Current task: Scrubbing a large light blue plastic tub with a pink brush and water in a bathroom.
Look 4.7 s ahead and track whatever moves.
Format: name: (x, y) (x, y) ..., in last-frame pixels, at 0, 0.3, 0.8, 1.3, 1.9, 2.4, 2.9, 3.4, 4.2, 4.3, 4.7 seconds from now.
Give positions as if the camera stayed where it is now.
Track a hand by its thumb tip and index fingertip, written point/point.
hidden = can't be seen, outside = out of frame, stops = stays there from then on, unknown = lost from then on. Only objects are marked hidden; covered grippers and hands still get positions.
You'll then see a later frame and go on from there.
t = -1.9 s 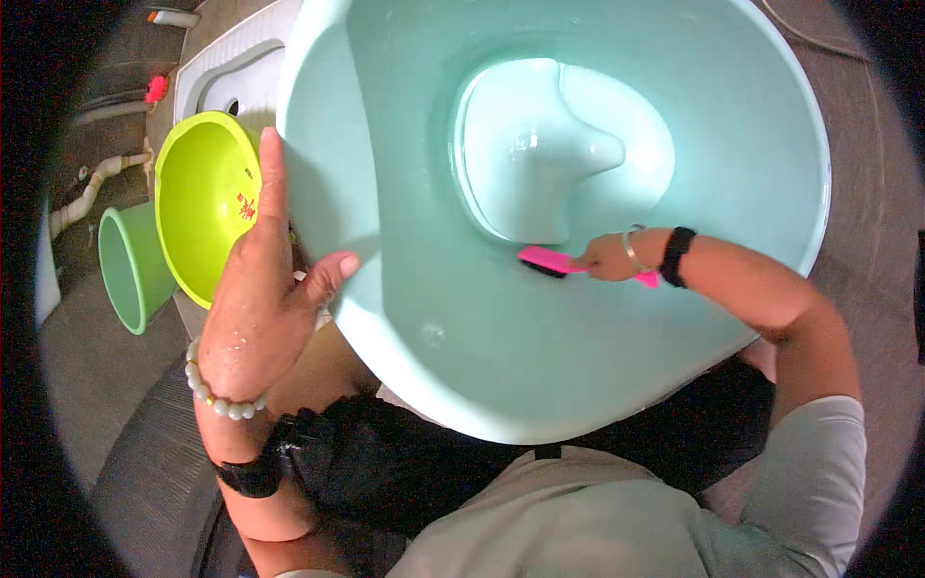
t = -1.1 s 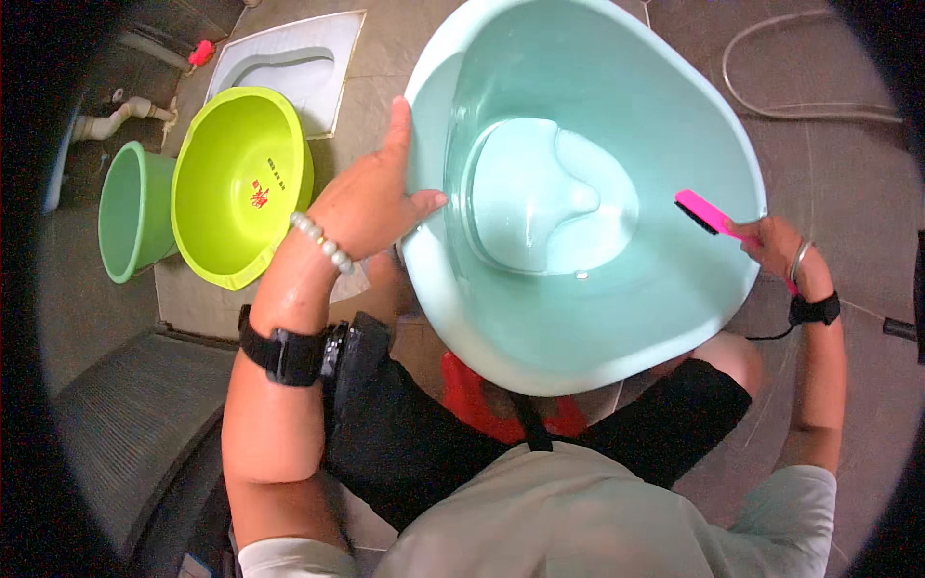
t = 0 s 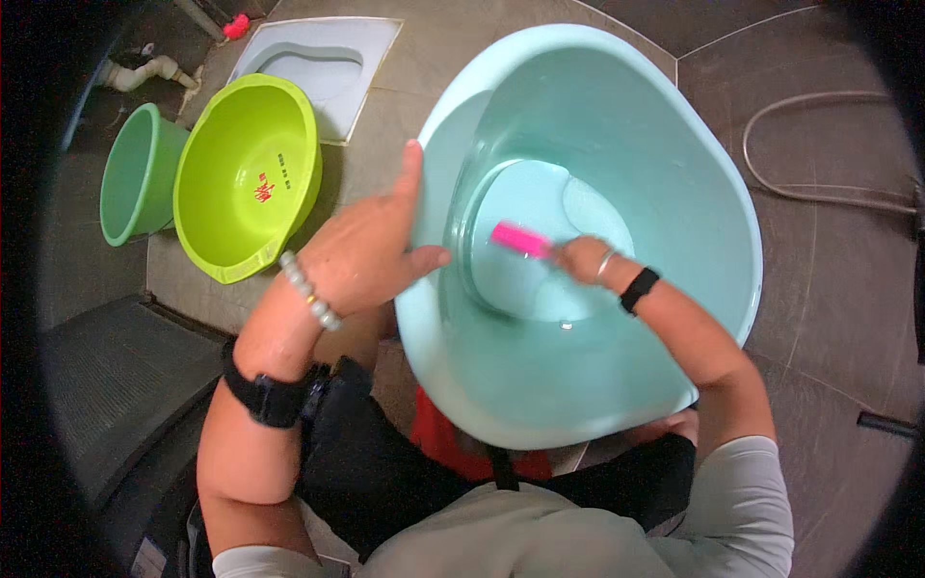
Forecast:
large light blue plastic tub: (571, 238) (567, 218) (560, 214) (550, 212) (567, 214) (586, 229) (589, 227) stops
pink scrub brush: (546, 250) (555, 202) (570, 217) (511, 266) (560, 190) (469, 291) (462, 284) (474, 257) (485, 273) (506, 266) (551, 111)
left hand: (437, 253)/(409, 142) (429, 262)/(404, 145) (426, 264)/(415, 137) (421, 271)/(410, 144) (416, 272)/(406, 139) (419, 272)/(405, 136) (416, 270)/(412, 133) (413, 268)/(401, 132) (417, 225)/(408, 165) (410, 222)/(402, 154) (405, 231)/(401, 164)
right hand: (563, 263)/(554, 257) (566, 228)/(559, 220) (577, 246)/(570, 233) (537, 272)/(537, 273) (559, 209)/(558, 189) (462, 270)/(459, 271) (455, 279)/(460, 279) (476, 251)/(472, 221) (498, 314)/(498, 251) (509, 291)/(511, 233) (537, 101)/(541, 100)

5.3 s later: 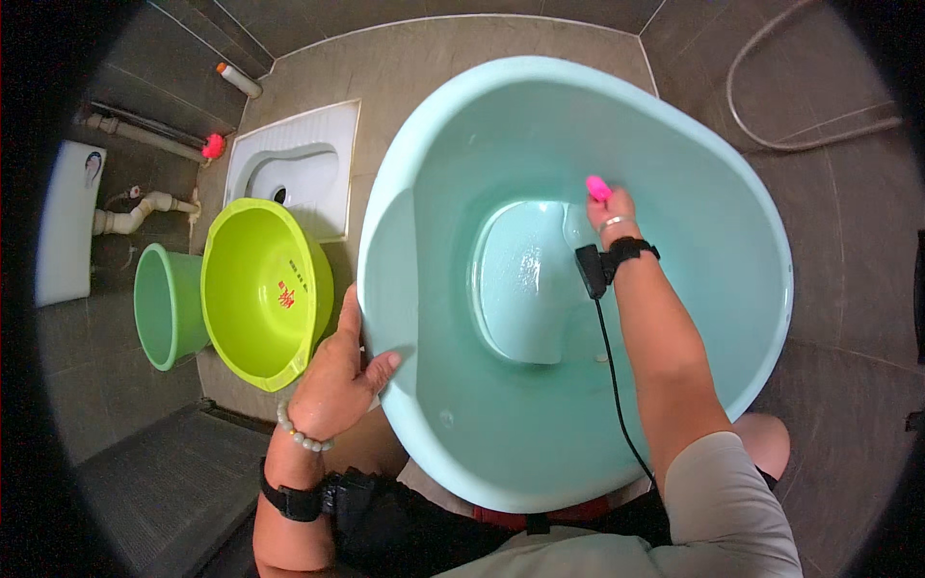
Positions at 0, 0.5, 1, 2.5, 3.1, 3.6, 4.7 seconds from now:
large light blue plastic tub: (567, 283) (569, 275) (570, 266) (581, 271) (586, 290) (588, 293) (572, 271)
pink scrub brush: (600, 192) (546, 180) (677, 205) (606, 176) (745, 242) (743, 239) (744, 282)
left hand: (390, 356)/(357, 289) (399, 354)/(367, 283) (384, 357)/(353, 277) (374, 351)/(348, 275) (374, 344)/(351, 271) (376, 339)/(358, 267) (390, 320)/(381, 330)
right hand: (603, 183)/(607, 182) (548, 167)/(554, 165) (674, 188)/(676, 197) (615, 171)/(608, 168) (730, 239)/(758, 221) (725, 248)/(742, 224) (750, 287)/(744, 266)

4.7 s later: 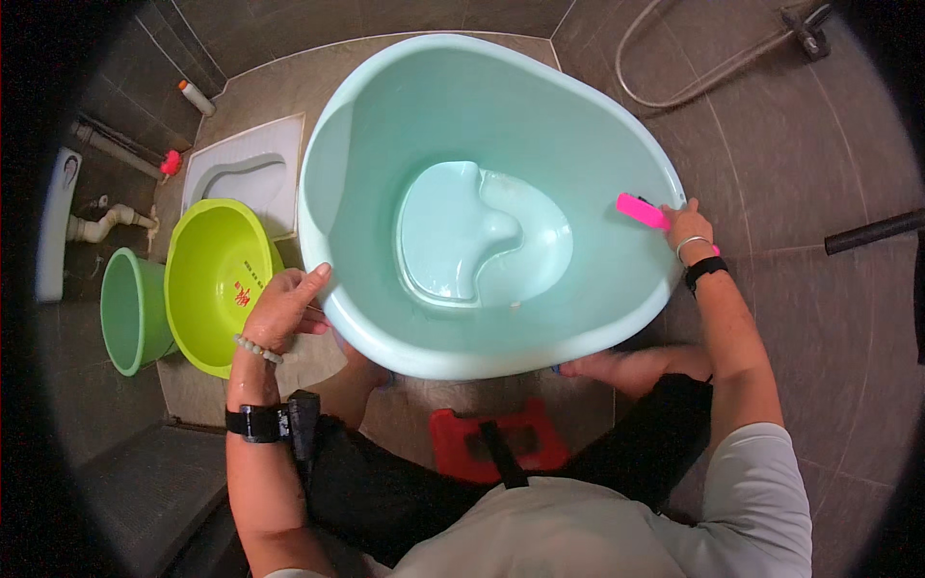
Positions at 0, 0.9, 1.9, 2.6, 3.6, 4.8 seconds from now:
large light blue plastic tub: (481, 217) (461, 225) (463, 218) (492, 191) (472, 231) (471, 255)
pink scrub brush: (665, 221) (604, 332) (547, 335) hidden (528, 358) (619, 235)
left hand: (321, 264)/(318, 283) (326, 250)/(329, 247) (327, 175)/(367, 169) (580, 275)/(587, 273) (373, 223)/(357, 189) (412, 225)/(397, 204)
right hand: (671, 225)/(663, 207) (610, 344)/(630, 335) (575, 396)/(561, 340) (613, 364)/(610, 305) (563, 368)/(537, 353) (619, 270)/(627, 271)

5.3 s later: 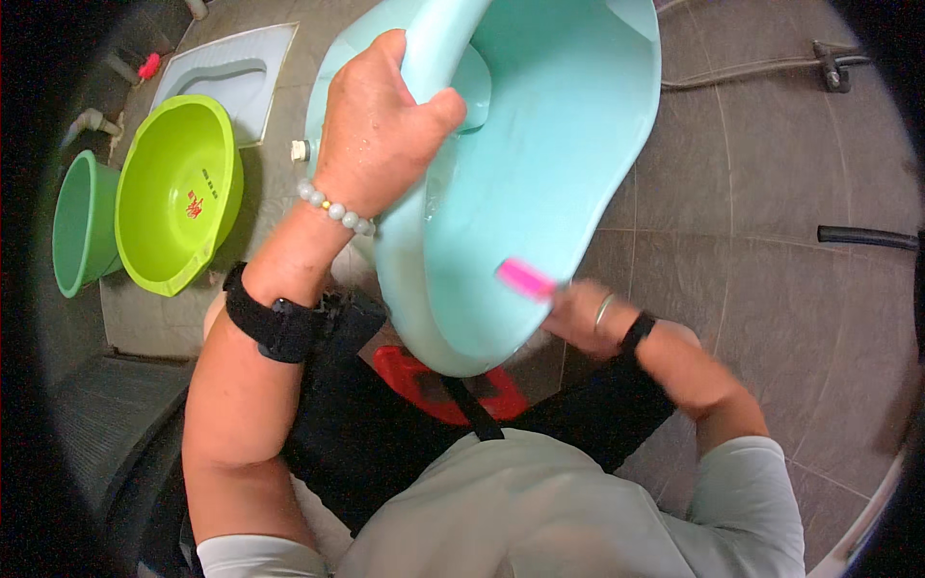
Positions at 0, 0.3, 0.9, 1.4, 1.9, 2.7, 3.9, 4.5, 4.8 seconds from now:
large light blue plastic tub: (494, 152) (490, 163) (507, 161) (499, 158) (511, 164) (536, 180) (500, 114) (499, 104) (477, 115)
pink scrub brush: (546, 290) (609, 216) (525, 335) (525, 317) (549, 289) (530, 301) (534, 162) hidden hidden
left hand: (449, 96)/(428, 75) (449, 94)/(432, 64) (469, 70)/(462, 43) (462, 72)/(452, 47) (474, 88)/(462, 62) (406, 91)/(373, 69) (477, 107)/(461, 69) (448, 100)/(440, 66) (441, 112)/(435, 64)
right hand: (564, 304)/(557, 301) (620, 244)/(607, 229) (540, 343)/(533, 338) (539, 317)/(533, 318) (562, 303)/(560, 299) (540, 320)/(521, 293) (538, 184)/(540, 183) (486, 226)/(488, 229) (486, 228)/(486, 232)

